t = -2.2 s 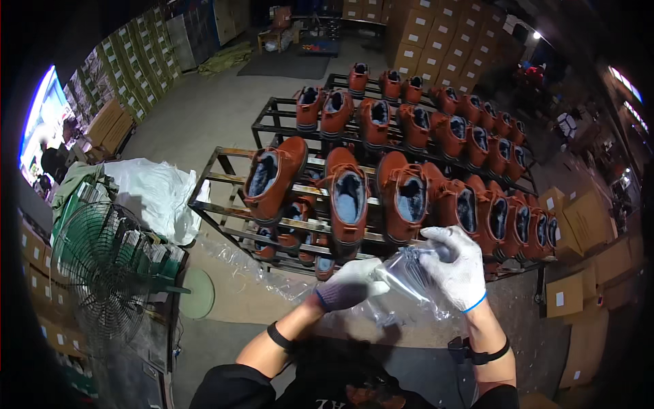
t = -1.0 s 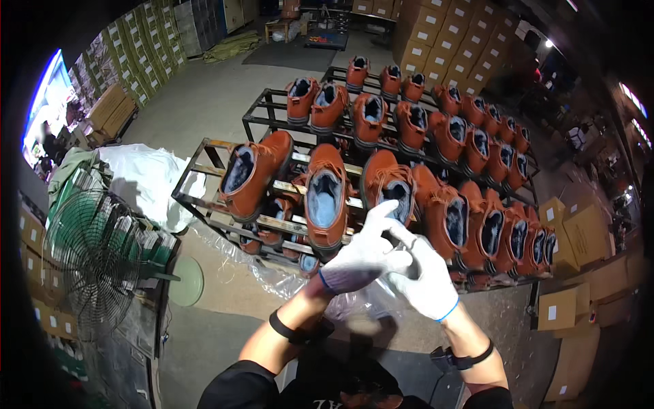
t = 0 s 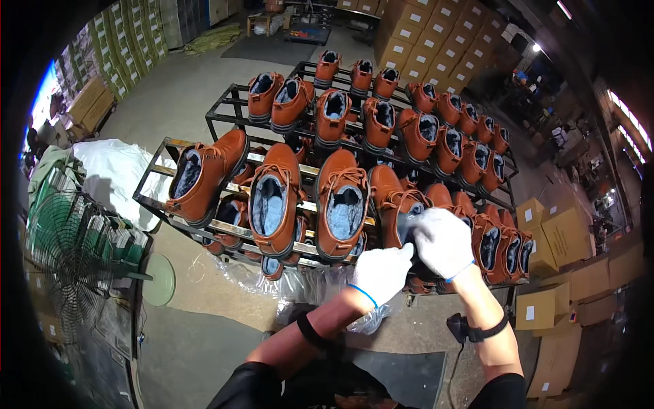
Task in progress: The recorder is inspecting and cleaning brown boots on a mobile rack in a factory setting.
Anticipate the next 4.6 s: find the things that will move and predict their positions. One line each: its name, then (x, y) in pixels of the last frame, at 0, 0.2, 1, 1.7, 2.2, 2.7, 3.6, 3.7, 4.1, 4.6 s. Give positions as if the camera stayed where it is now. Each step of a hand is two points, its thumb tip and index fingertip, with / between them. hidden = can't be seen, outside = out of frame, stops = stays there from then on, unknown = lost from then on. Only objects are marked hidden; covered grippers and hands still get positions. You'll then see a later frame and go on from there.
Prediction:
long strip of clear air pillows: (296, 291) (315, 289) (360, 297) (389, 317) (401, 322) (391, 291) (435, 305) (424, 304) (432, 306) (498, 307)
left hand: (410, 261)/(407, 252) (419, 266)/(415, 249) (454, 276)/(449, 264) (476, 298)/(469, 265) (473, 294)/(468, 291) (486, 280)/(483, 273) (510, 284)/(508, 274) (506, 280)/(503, 274) (508, 285)/(504, 266) (506, 291)/(503, 286)
right hand: (419, 231)/(414, 222) (418, 229)/(418, 221) (477, 236)/(472, 228) (468, 313)/(472, 292) (546, 265)/(543, 254) (481, 240)/(482, 240) (517, 241)/(514, 235) (515, 244)/(514, 235) (512, 275)/(513, 255) (563, 293)/(560, 286)

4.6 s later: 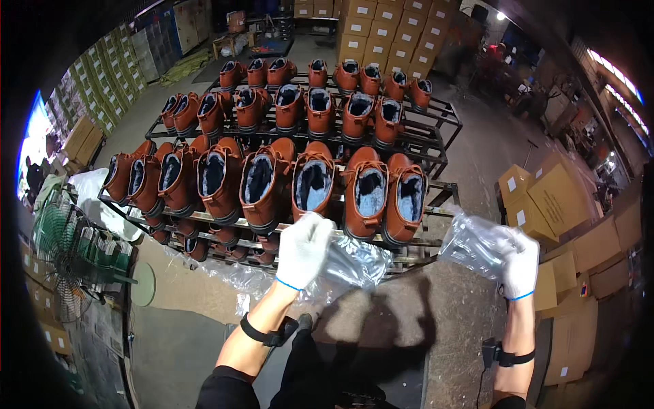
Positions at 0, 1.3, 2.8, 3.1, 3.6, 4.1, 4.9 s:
long strip of clear air pillows: (342, 264) (279, 292) (227, 275) (234, 266) (235, 260) (219, 273) (202, 259)
clear air pillow: hidden hidden (398, 299) (317, 258) hidden hidden hidden
left hand: (350, 240)/(347, 234) (346, 293)/(344, 290) (295, 267)/(294, 263) (307, 273)/(310, 269) (311, 266)/(310, 259) (271, 287)/(269, 286) (271, 277)/(272, 276)
right hand: (489, 241)/(482, 232) (431, 316)/(428, 313) (403, 300)/(402, 295) (332, 250)/(333, 248) (316, 255)/(320, 256) (331, 300)/(330, 292) (274, 252)/(279, 252)

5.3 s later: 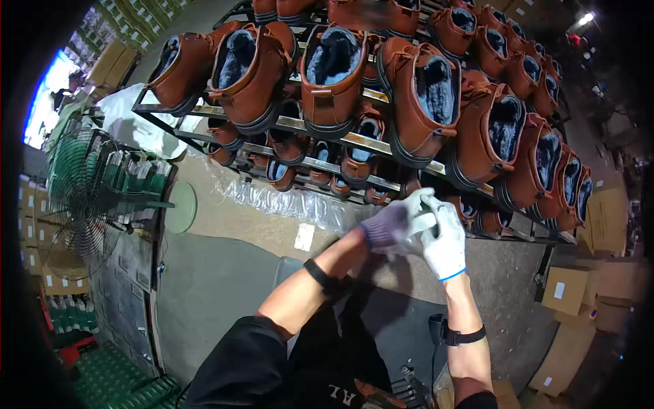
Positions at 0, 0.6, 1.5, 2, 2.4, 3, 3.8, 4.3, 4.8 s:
long strip of clear air pillows: (301, 208) (259, 190) (253, 194) (219, 192) (212, 188) (215, 194) (189, 174) (193, 177) (207, 190)
clear air pillow: hidden hidden (354, 216) (332, 182) hidden hidden hidden hidden hidden
left hand: (416, 232)/(419, 205) (349, 192)/(351, 190) (351, 219)/(360, 204) (295, 174)/(295, 171) (287, 196)/(290, 193) (265, 212)/(268, 212) (238, 180)/(241, 176) (245, 149)/(254, 139) (213, 179)/(212, 167)
right hand: (428, 231)/(431, 201) (409, 197)/(410, 190) (363, 207)/(365, 184) (352, 185)/(355, 181) (292, 158)/(294, 153) (286, 199)/(284, 183) (238, 142)/(240, 141) (235, 167)/(238, 132) (297, 205)/(297, 202)

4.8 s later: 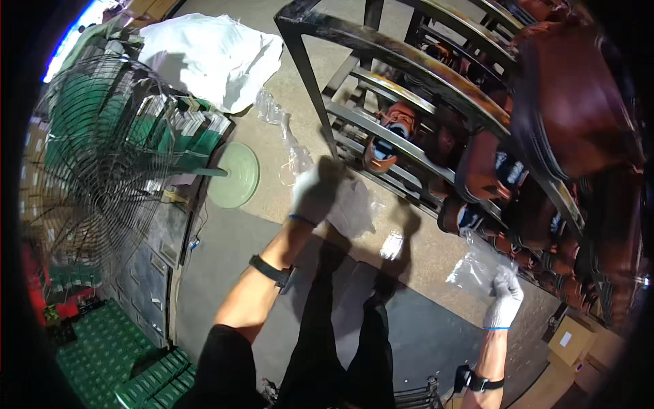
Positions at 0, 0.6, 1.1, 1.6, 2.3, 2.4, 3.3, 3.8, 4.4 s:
long strip of clear air pillows: (342, 204) (291, 172) (326, 168) (353, 189) (349, 185) (350, 183) (350, 203) (360, 203) (378, 197)
clear air pillow: (480, 266) (374, 167) hidden hidden hidden hidden hidden hidden hidden
clear air pillow: hidden hidden hidden hidden hidden hidden (501, 294) (456, 222) hidden
left hand: (358, 190)/(357, 170) (372, 205)/(371, 197) (390, 191)/(396, 170) (428, 207)/(424, 198) (421, 234)/(420, 232) (420, 228)/(419, 225) (436, 229)/(433, 225) (440, 246)/(443, 240) (451, 260)/(451, 251)
right hand: (492, 275)/(489, 269) (382, 177)/(382, 162) (392, 201)/(402, 175) (500, 286)/(501, 276) (434, 199)/(438, 195) (432, 198)/(436, 192) (514, 302)/(515, 299) (466, 228)/(471, 217) (482, 261)/(484, 247)

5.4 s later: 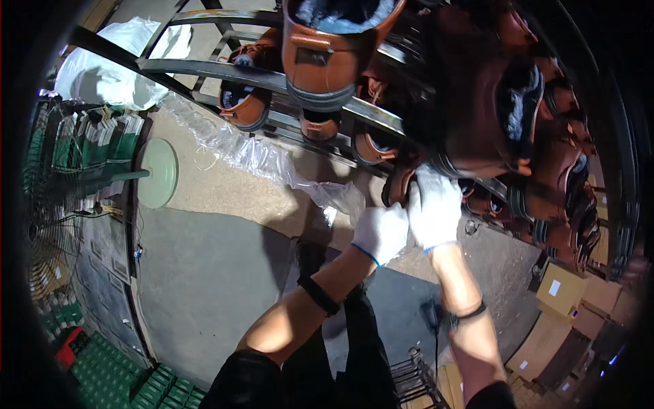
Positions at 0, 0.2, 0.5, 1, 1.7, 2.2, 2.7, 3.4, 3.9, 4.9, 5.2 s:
long strip of clear air pillows: (276, 167) (271, 159) (304, 182) (345, 192) (346, 198) (378, 240) (391, 228) (406, 231) (426, 228) (450, 244) (456, 259)
clear air pillow: hidden hidden (445, 254) (483, 233) hidden hidden hidden hidden hidden hidden hidden
clear air pillow: hidden hidden hidden hidden hidden hidden hidden (489, 270) (529, 272) hidden hidden
clear air pillow: hidden hidden hidden hidden hidden hidden hidden hidden hidden (505, 275) (540, 290)
left hand: (408, 225)/(407, 220) (413, 194)/(411, 188) (408, 242)/(407, 231) (440, 211)/(436, 208) (463, 210)/(461, 196) (458, 225)/(454, 215) (462, 246)/(462, 237) (465, 263)/(463, 249) (497, 221)/(492, 218) (488, 264)/(486, 257) (510, 236)/(505, 233)
right hand: (426, 191)/(428, 187) (433, 201)/(442, 181) (453, 241)/(454, 223) (504, 241)/(504, 234) (468, 228)/(485, 196) (526, 274)/(526, 266) (491, 210)/(493, 201) (495, 257)/(499, 246) (538, 278)/(536, 267) (513, 265)/(515, 253) (542, 291)/(542, 286)

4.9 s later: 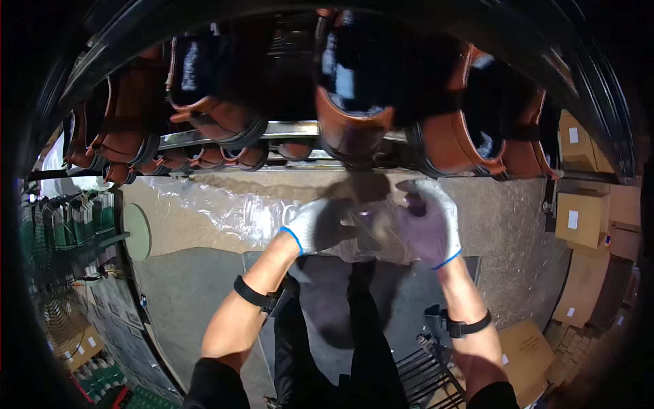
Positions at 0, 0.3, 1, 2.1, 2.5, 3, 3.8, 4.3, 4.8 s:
long strip of clear air pillows: (255, 215) (287, 230) (270, 209) (321, 202) (321, 210) (348, 227) (381, 199) (334, 204) (171, 329)
clear air pillow: (393, 230) (497, 233) hidden hidden hidden hidden hidden hidden hidden
left hand: (355, 223)/(354, 214) (387, 172)/(381, 173) (396, 200)/(399, 185) (436, 200)/(435, 193) (439, 207)/(438, 203) (434, 235)/(432, 230) (475, 196)/(478, 187) (462, 220)/(458, 215) (117, 365)/(120, 366)
right hand: (396, 213)/(393, 193) (501, 234)/(500, 226) (407, 167)/(414, 154) (473, 179)/(471, 169) (453, 169)/(451, 166) (463, 224)/(463, 216) (485, 163)/(485, 160) (490, 189)/(491, 180) (348, 288)/(346, 276)

